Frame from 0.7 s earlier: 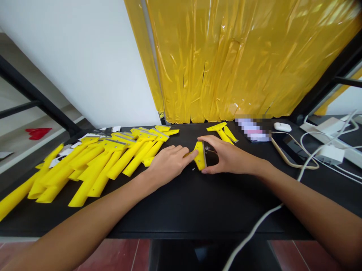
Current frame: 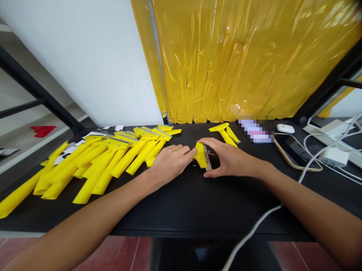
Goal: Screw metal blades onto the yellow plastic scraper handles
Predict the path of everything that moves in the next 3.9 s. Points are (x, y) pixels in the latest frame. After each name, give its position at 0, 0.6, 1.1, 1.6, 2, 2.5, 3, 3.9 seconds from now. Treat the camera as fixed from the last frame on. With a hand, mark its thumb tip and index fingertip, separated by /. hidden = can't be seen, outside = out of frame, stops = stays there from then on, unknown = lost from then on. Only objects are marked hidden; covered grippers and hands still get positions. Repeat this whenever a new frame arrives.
yellow plastic scraper handle: (195, 156) (195, 154) (193, 154) (191, 150) (185, 143) (199, 143) (219, 141) (229, 153)
yellow plastic scraper handle: (130, 156) (130, 156) (130, 156) (130, 156) (130, 156) (130, 156) (133, 151) (175, 167)
small dark screwdriver: (213, 150) (213, 150) (216, 147) (243, 130) (251, 118) (211, 151) (218, 143) (234, 124)
small yellow clamp plate: (201, 155) (202, 153) (203, 148) (234, 131) (233, 133) (233, 133) (233, 133) hidden
left hand: (192, 159)/(195, 152) (189, 156)/(195, 149) (190, 155)/(194, 146) (188, 156)/(195, 152) (188, 146)/(191, 141) (189, 138)/(184, 129) (157, 140)/(146, 137) (195, 148)/(193, 150)
right hand: (205, 177)/(197, 143) (203, 173)/(196, 136) (203, 163)/(200, 131) (231, 137)/(235, 126) (238, 119)/(236, 117) (199, 156)/(201, 153) (222, 146)/(224, 141) (231, 122)/(226, 120)

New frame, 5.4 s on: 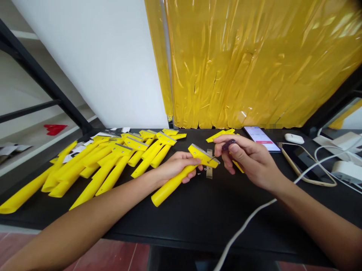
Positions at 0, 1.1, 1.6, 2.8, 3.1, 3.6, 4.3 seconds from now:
right hand: (229, 146)/(215, 143) (231, 144)/(229, 144) (227, 145)/(223, 142) (228, 149)/(229, 144) (228, 149)/(221, 138) (231, 146)/(225, 139) (237, 141)/(227, 141)

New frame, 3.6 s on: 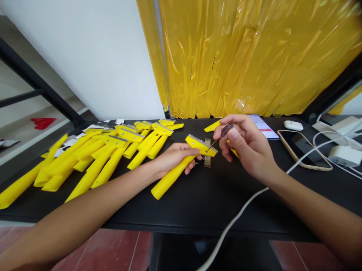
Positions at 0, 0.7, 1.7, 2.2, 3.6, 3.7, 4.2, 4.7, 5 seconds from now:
small dark screwdriver: (222, 134) (222, 130) (209, 137) (210, 130) (196, 129) (196, 130) (200, 133) (196, 133) (195, 129)
small yellow clamp plate: (201, 146) (204, 150) (201, 149) (206, 156) stops
metal scraper blade: (204, 142) (207, 146) (202, 144) (210, 153) (209, 153) (209, 152) (210, 154) hidden hidden
left hand: (203, 150)/(202, 156) (205, 154)/(204, 161) (205, 153)/(202, 161) (207, 161)/(203, 169) (206, 159)/(201, 168) (207, 158)/(203, 161) (206, 160)/(206, 156) (206, 158)/(204, 153) (205, 158)/(206, 148)
right hand: (229, 132)/(223, 125) (236, 126)/(225, 127) (203, 144)/(197, 142) (215, 128)/(199, 122) (191, 89)/(196, 121) (196, 90)/(197, 120) (198, 88)/(208, 126) (196, 89)/(197, 122) (204, 91)/(197, 119)

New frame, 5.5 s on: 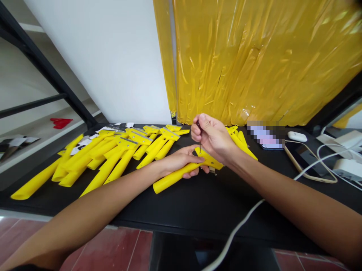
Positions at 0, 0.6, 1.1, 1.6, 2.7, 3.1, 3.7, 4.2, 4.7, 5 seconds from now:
yellow plastic scraper handle: (183, 172) (183, 176) (184, 176) (184, 176) (183, 175) (182, 175) (183, 174) (194, 151) (198, 156) (200, 158)
small dark screwdriver: (200, 137) (209, 136) (214, 138) (212, 139) (211, 141) (211, 143) (222, 136) (224, 148) (219, 154) (219, 152)
small yellow clamp plate: (209, 159) (211, 162) (212, 162) (212, 163) (211, 162) (210, 162) (209, 160) (202, 150) (209, 158) (212, 154)
left hand: (209, 160)/(207, 155) (212, 165)/(211, 154) (212, 164)/(212, 152) (213, 165)/(212, 155) (212, 163)/(212, 153) (211, 163)/(212, 153) (211, 160)/(209, 147) (193, 158)/(211, 152) (195, 162)/(213, 156) (200, 161)/(210, 147)
right hand: (199, 113)/(196, 124) (214, 122)/(208, 134) (223, 121)/(209, 134) (221, 119)/(209, 139) (215, 129)/(210, 127) (212, 132)/(214, 131) (232, 116)/(224, 121) (209, 163)/(207, 140) (210, 174)/(204, 143) (211, 170)/(207, 138)

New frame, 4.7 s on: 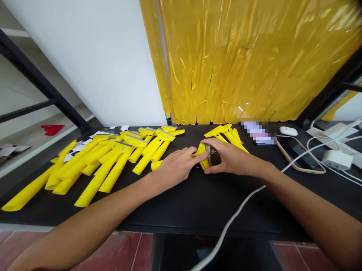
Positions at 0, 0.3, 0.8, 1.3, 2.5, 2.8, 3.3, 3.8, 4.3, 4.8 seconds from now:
yellow plastic scraper handle: (193, 155) (196, 157) (193, 154) (193, 155) (191, 152) (190, 152) (191, 151) (191, 152) (206, 145) (239, 142)
yellow plastic scraper handle: (149, 154) (149, 154) (149, 154) (149, 154) (149, 154) (149, 154) (149, 154) (149, 154) (149, 154) (154, 145)
small dark screwdriver: (214, 152) (214, 150) (256, 129) (248, 133) hidden hidden hidden hidden hidden hidden
small yellow clamp plate: (203, 157) (205, 153) (241, 131) (239, 133) (243, 137) (243, 137) (243, 137) (243, 137) (243, 137) hidden
metal scraper blade: (208, 158) (208, 158) (208, 158) (208, 158) (210, 156) (210, 156) (216, 152) (220, 152) stops
metal scraper blade: (208, 154) (206, 154) (205, 154) (207, 154) (209, 155) (210, 155) (216, 151) (220, 150) (221, 150) (224, 151)
left hand: (191, 162)/(208, 154) (195, 161)/(205, 146) (193, 160)/(204, 155) (192, 160)/(204, 154) (191, 155)/(197, 150) (191, 155)/(197, 150) (191, 155)/(197, 149) (192, 156)/(198, 151) (198, 125)/(194, 109) (169, 140)/(165, 137)
right hand: (206, 172)/(199, 143) (207, 169)/(201, 137) (238, 138)/(241, 121) (237, 136)/(237, 132) (207, 168)/(203, 142) (208, 169)/(203, 140) (214, 165)/(208, 137) (221, 161)/(213, 147) (202, 151)/(202, 152) (235, 140)/(240, 141)

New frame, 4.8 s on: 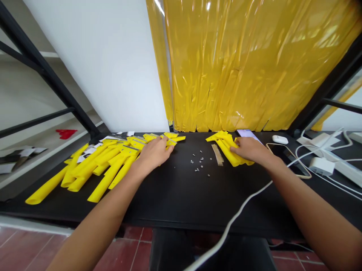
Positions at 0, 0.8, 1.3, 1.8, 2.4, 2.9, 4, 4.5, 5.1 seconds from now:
yellow plastic scraper handle: (233, 148) (229, 154) stops
yellow plastic scraper handle: (158, 149) (159, 149) (176, 154) (184, 164) (183, 166) (181, 166) (184, 169) stops
small dark screwdriver: hidden (232, 138) (233, 132) (225, 138) (220, 143) (218, 145) (217, 146) (215, 145) (217, 143)
left hand: (171, 145)/(168, 143) (165, 147)/(163, 147) (195, 137)/(192, 141) (202, 151)/(195, 158) (201, 152)/(195, 161) (204, 155)/(196, 164) (205, 156)/(199, 163) stops
right hand: (232, 146)/(236, 147) (224, 142)/(225, 138) (229, 128)/(223, 127) (233, 131)/(225, 135) (218, 145)/(213, 148) (220, 145)/(214, 148) (221, 140)/(219, 137) (221, 138)/(219, 138) (222, 139)/(218, 134)

